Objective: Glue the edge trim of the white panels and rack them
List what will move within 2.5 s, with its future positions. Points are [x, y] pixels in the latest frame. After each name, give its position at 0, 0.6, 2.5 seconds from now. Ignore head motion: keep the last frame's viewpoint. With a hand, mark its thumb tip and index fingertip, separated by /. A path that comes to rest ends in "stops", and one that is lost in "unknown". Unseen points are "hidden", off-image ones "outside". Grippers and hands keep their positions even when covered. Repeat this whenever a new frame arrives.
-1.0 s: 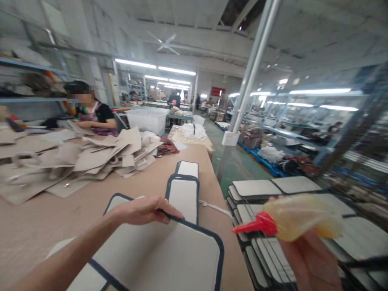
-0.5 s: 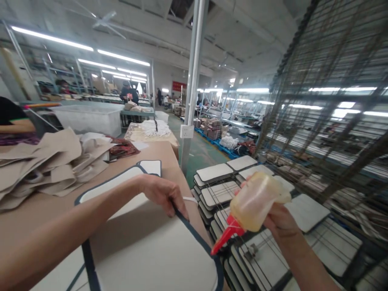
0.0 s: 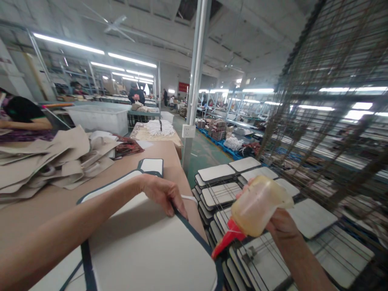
glue squeeze bottle with red nozzle: [256, 207] [266, 208] [269, 229]
white panel with dark edge trim: [145, 242] [148, 236] [132, 243]
left hand: [174, 224]/[189, 223] [170, 209]/[182, 208] [154, 200]/[166, 194]
right hand: [258, 209]/[253, 184] [266, 211]/[266, 190] [275, 231]/[275, 210]

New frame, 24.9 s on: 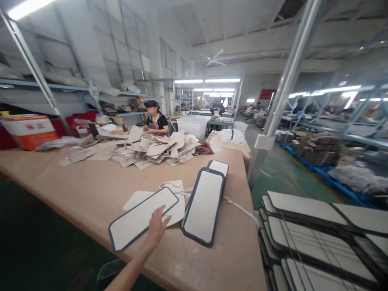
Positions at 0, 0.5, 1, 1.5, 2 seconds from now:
glue squeeze bottle with red nozzle: hidden hidden hidden [322, 236] [354, 264]
white panel with dark edge trim: [143, 217] [143, 220] [161, 196] [199, 206] [204, 218]
left hand: [167, 217]/[166, 208] [154, 200]/[154, 195] [182, 186]/[185, 189] [225, 211]/[226, 217] [239, 232]/[239, 233]

